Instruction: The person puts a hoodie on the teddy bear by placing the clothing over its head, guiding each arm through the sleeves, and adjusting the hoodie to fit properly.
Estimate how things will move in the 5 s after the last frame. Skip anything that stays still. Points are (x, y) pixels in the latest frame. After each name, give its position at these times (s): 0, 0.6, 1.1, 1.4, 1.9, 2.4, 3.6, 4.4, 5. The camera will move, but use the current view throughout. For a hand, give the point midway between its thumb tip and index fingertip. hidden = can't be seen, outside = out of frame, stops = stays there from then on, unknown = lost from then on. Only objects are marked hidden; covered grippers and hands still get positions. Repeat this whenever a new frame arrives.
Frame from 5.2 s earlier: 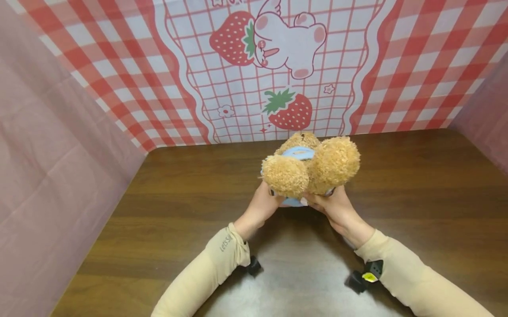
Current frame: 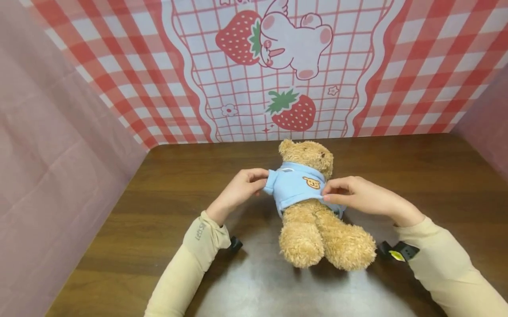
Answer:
tan teddy bear: (310, 201) (310, 202) (307, 203) (305, 205) (301, 207) (303, 206) (308, 205) (303, 206) (302, 207)
light blue hoodie: (300, 187) (295, 188) (292, 190) (290, 192) stops
left hand: (275, 179) (278, 180) (275, 181) (275, 188) (272, 191) (267, 181) (267, 180) (263, 185) (263, 185)
right hand: (326, 197) (292, 178) (288, 180) (286, 183) (289, 182) (286, 180) (295, 186) (292, 189) (296, 194)

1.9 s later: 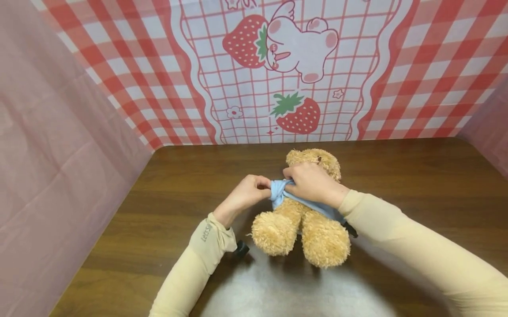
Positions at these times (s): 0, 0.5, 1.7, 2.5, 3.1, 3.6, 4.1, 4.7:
left hand: (277, 193) (271, 183) (271, 182) (268, 187) (268, 187) (268, 190) (263, 190) (257, 196)
right hand: (294, 184) (290, 182) (299, 188) (297, 191) (301, 196) (309, 205) (311, 205) (350, 205)

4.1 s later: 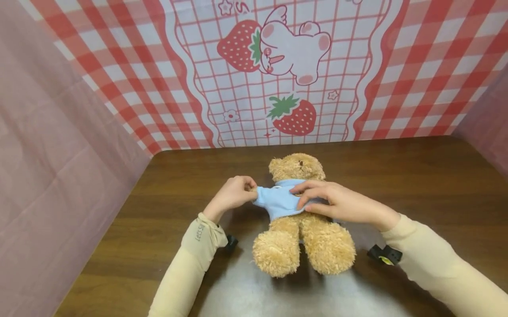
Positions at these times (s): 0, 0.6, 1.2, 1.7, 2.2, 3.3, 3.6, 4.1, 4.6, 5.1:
tan teddy bear: (301, 213) (293, 211) (308, 212) (298, 211) (288, 217) stops
light blue hoodie: (287, 198) (293, 197) (302, 198) (294, 197) (300, 196) (297, 194) stops
left hand: (260, 192) (255, 198) (274, 190) (271, 194) (305, 198) (311, 202) (310, 204) (312, 205) (307, 210) (314, 203)
right hand: (307, 206) (347, 205) (342, 203) (328, 197) (322, 185) (323, 196) (320, 195) (325, 193) (330, 185) (325, 193)

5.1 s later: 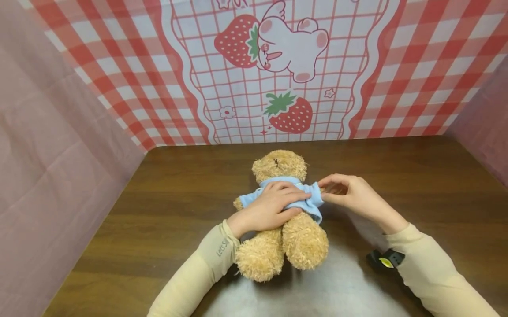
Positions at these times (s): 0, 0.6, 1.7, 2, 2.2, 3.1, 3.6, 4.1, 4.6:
tan teddy bear: (282, 214) (280, 214) (280, 214) (280, 215) (279, 213) (291, 211) (295, 200) (294, 191) hidden
light blue hoodie: (292, 195) (291, 195) (291, 196) (290, 196) (289, 194) (290, 197) (294, 191) (294, 183) hidden
left hand: (310, 200) (308, 204) (307, 208) (309, 207) (303, 208) (272, 195) (272, 180) (271, 172) unknown
right hand: (321, 190) (322, 189) (327, 182) (328, 181) (328, 183) (316, 195) (323, 183) (318, 178) unknown

